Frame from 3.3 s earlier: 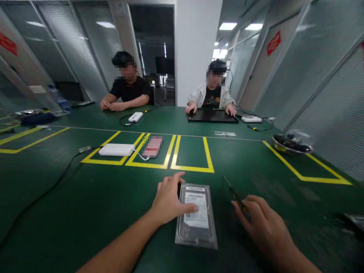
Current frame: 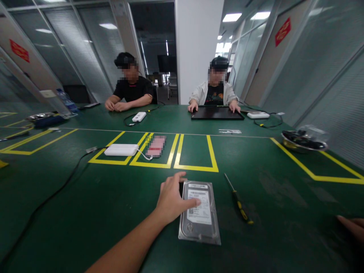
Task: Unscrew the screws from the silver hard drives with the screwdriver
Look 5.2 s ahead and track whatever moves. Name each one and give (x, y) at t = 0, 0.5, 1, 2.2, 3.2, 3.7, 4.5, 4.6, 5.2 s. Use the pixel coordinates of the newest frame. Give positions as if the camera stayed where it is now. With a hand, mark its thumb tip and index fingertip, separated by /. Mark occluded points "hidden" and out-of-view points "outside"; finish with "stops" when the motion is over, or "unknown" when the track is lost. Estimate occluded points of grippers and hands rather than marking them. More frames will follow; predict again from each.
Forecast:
left hand: (198, 201)/(185, 173) (198, 201)/(185, 172) (197, 201)/(185, 172) (194, 202)/(184, 172) (198, 202)/(199, 198) (205, 215)/(209, 216) (197, 206)/(204, 202) (196, 205)/(203, 203) (194, 203)/(198, 205)

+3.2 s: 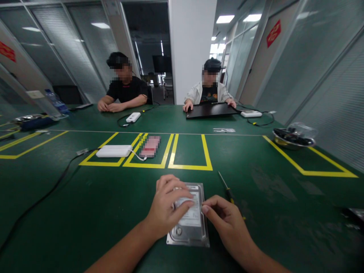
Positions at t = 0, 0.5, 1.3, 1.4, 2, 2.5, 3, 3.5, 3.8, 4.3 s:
left hand: (190, 200)/(192, 197) (197, 213)/(201, 214) (189, 204)/(195, 200) (189, 204)/(195, 201) (187, 202)/(191, 204) (185, 194)/(189, 196) (188, 182)/(189, 187) (199, 181)/(199, 184) (203, 181)/(202, 184) (202, 182)/(202, 184)
right hand: (202, 205)/(202, 211) (201, 212)/(200, 220) (202, 220)/(190, 203) (202, 222)/(189, 206) (198, 234)/(199, 239) (197, 235)/(195, 240) (197, 237)/(194, 240) (198, 236)/(196, 242) (199, 236)/(196, 242) (199, 236)/(194, 240)

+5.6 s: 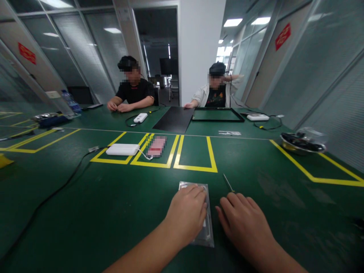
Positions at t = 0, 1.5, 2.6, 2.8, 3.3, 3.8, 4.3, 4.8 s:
black and yellow screwdriver: (232, 191) (237, 177) (227, 165) (222, 165) (218, 166) stops
right hand: (221, 205)/(224, 211) (238, 179)/(247, 173) (230, 164)/(230, 154) (225, 162)/(228, 147) (219, 164)/(222, 151) stops

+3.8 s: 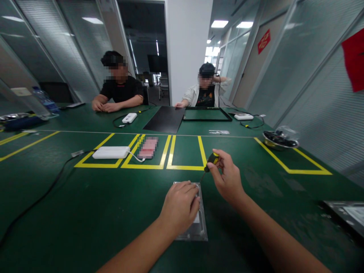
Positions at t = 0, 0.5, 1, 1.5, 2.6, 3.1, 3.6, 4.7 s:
right hand: (211, 164)/(212, 152) (210, 163)/(212, 152) (211, 162)/(213, 151) (211, 163)/(213, 151) (211, 164)/(207, 153) (206, 164)/(205, 156) (206, 159)/(206, 156) (207, 158)/(204, 153)

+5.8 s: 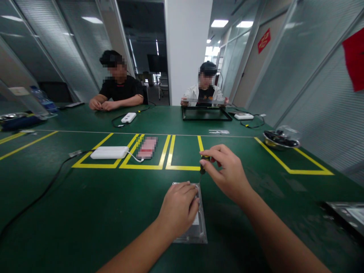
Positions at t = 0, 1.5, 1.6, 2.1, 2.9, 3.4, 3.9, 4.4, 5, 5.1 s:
left hand: (197, 199)/(202, 191) (197, 187)/(197, 183) (197, 187)/(197, 184) (196, 188)/(198, 185) (197, 189)/(197, 185) (197, 189)/(197, 185) (190, 194)/(187, 172) (177, 230)/(171, 176) (169, 254)/(176, 189) (170, 253)/(177, 190)
right hand: (205, 159)/(200, 153) (208, 158)/(203, 154) (208, 158)/(203, 154) (207, 159)/(202, 157) (208, 160)/(200, 154) (204, 160)/(203, 154) (203, 161)/(202, 155) (204, 161)/(202, 155) (206, 162)/(205, 151) (210, 161)/(210, 149)

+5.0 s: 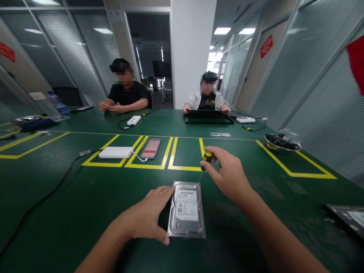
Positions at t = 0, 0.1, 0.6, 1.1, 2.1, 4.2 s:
black and yellow screwdriver: (205, 165) (208, 164) (228, 176) (228, 188) (231, 192) (233, 197)
silver hard drive with white label: (187, 209) (188, 208) (189, 206) (191, 205) hidden (194, 205)
right hand: (205, 161)/(204, 150) (208, 160)/(208, 148) (227, 178)/(233, 177) (232, 193)/(232, 190) (234, 199)/(233, 191) unknown

